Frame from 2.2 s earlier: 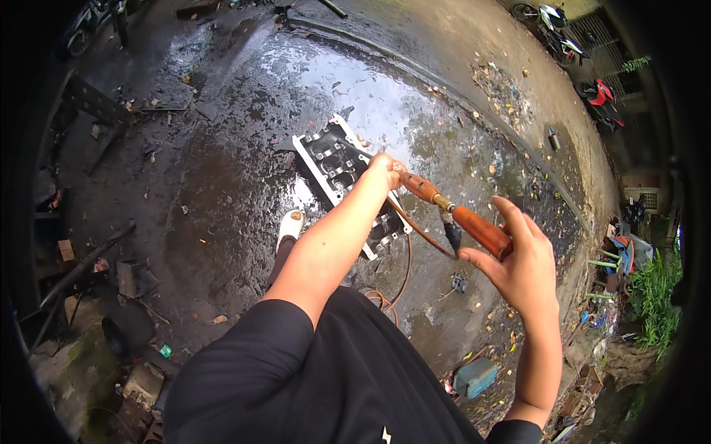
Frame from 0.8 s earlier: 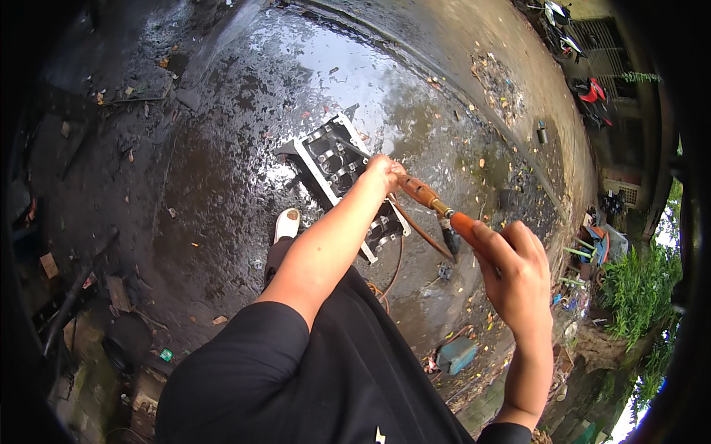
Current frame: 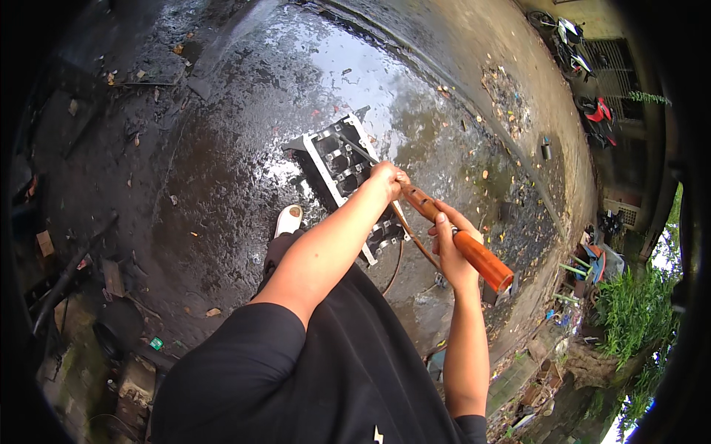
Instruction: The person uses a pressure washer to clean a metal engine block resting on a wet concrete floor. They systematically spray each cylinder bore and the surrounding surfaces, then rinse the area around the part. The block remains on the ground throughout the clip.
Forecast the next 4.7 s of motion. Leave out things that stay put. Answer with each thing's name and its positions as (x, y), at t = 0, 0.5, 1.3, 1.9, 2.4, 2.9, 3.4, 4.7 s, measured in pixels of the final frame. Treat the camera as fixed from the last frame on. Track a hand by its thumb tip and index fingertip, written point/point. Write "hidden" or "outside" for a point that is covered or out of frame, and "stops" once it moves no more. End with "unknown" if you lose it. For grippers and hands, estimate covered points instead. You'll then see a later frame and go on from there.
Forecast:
orange-handled pressure washer wand: (424, 205) (428, 163) (398, 128) stops
left hand: (394, 166)/(396, 168) (328, 184)/(332, 193) (226, 256)/(228, 257) (217, 261)/(218, 262) (219, 256)/(219, 256) (222, 257)/(224, 257) stops
right hand: (438, 216)/(438, 205) (439, 160)/(435, 156) (404, 121)/(403, 124) (405, 122)/(403, 125) stops

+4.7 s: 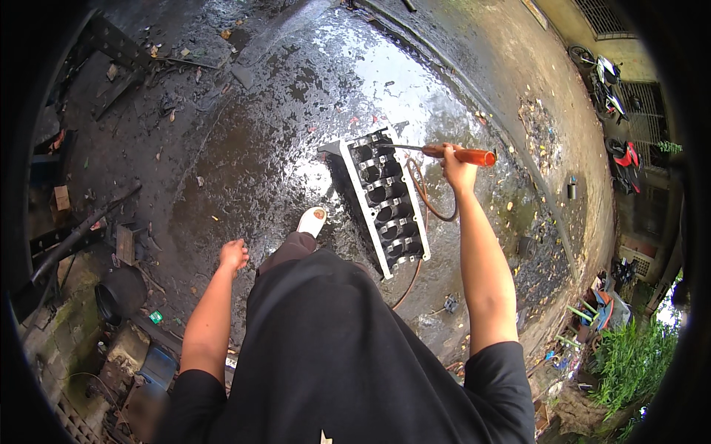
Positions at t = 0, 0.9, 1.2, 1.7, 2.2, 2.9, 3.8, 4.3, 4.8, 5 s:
orange-handled pressure washer wand: (438, 152) (439, 153) (439, 151) (439, 152) (443, 159) (460, 177) (463, 178) (471, 214) (452, 197) (450, 193)
left hand: (242, 240)/(244, 243) (244, 242)/(246, 244) (245, 242)/(246, 244) (246, 241)/(248, 243) (246, 240)/(248, 242) (253, 230)/(256, 232) (251, 236)/(253, 240) (250, 239)/(252, 242) (245, 235)/(247, 239) (242, 240)/(245, 242)
right hand: (447, 147)/(443, 148) (448, 147)/(445, 148) (448, 146)/(445, 148) (448, 146)/(445, 148) (453, 156)/(450, 154) (481, 179)/(475, 175) (486, 179)/(478, 174) (495, 216)/(488, 211) (466, 197)/(463, 193) (463, 193)/(460, 189)

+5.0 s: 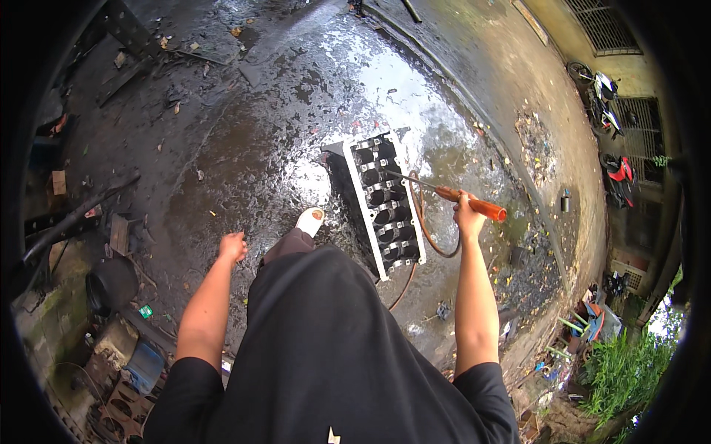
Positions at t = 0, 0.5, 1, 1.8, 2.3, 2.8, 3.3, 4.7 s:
orange-handled pressure washer wand: (450, 194) (451, 194) (452, 192) (453, 192) (453, 192) (453, 191) (455, 192) (466, 204)
right hand: (463, 194)/(459, 191) (465, 193)/(461, 190) (467, 191)/(462, 188) (466, 191)/(462, 188) (466, 191)/(462, 188) (468, 190)/(463, 187) (467, 190)/(463, 187) (486, 203)/(480, 200)

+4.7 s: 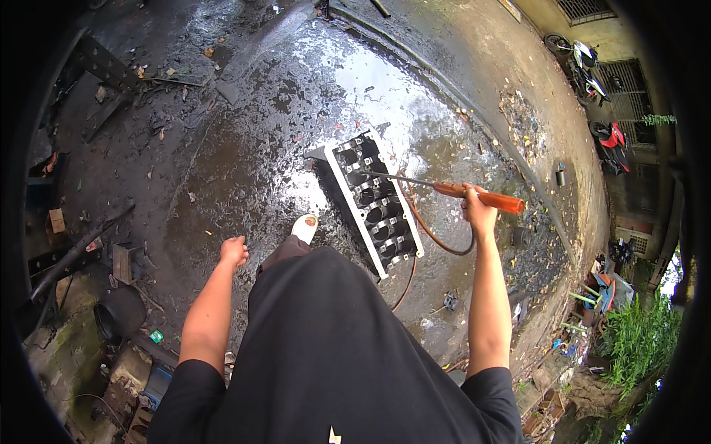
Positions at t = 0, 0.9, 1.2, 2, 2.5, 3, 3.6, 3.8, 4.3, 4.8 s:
orange-handled pressure washer wand: (451, 191) (459, 190) (457, 189) (455, 179) (451, 177) (450, 176) (444, 174) (447, 172) (457, 172) (459, 172)
right hand: (470, 187)/(465, 185) (483, 187)/(475, 183) (482, 187)/(474, 184) (482, 179)/(475, 176) (479, 178)/(471, 174) (476, 178)/(468, 174) (469, 174)/(461, 172) (474, 172)/(467, 169) (482, 172)/(475, 169) (484, 172)/(477, 169)

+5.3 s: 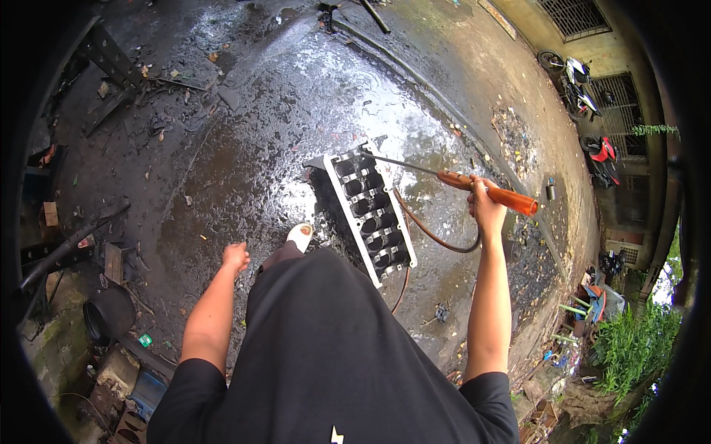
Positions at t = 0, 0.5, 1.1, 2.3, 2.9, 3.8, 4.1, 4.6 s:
orange-handled pressure washer wand: (454, 180) (457, 193) (459, 198) (460, 200) (453, 205) (449, 205) (451, 204) (446, 197)
left hand: (244, 243)/(245, 247) (244, 242)/(246, 246) (247, 246)/(248, 250) (227, 304)/(231, 306) (243, 310)/(246, 311) (241, 310)/(244, 311) (240, 312)/(242, 312) (237, 317)/(240, 319)
right hand: (478, 180)/(471, 177) (476, 191)/(470, 189) (475, 195)/(471, 196) (476, 195)/(473, 193) (472, 200)/(467, 199) (466, 201)/(461, 198) (466, 197)/(463, 194) (461, 192)/(458, 191)

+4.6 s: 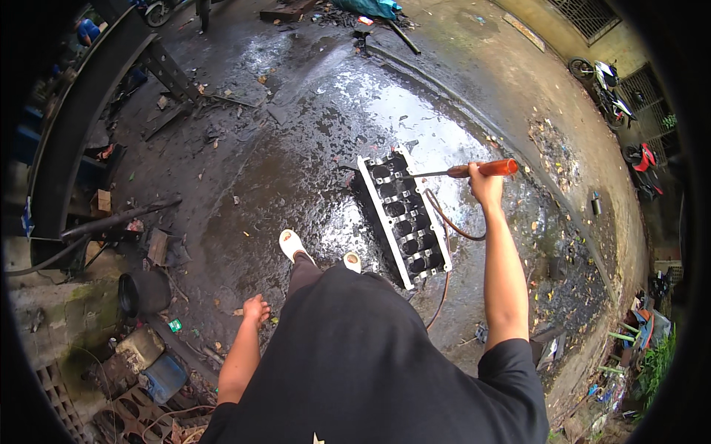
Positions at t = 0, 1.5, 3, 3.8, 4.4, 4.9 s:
orange-handled pressure washer wand: (459, 172) (470, 187) (466, 197) (463, 199) (460, 201) (446, 205)
right hand: (472, 164)/(471, 166) (484, 181)/(480, 184) (483, 190)/(479, 192) (480, 192)/(476, 195) (472, 195)/(471, 197) (457, 201)/(456, 201)

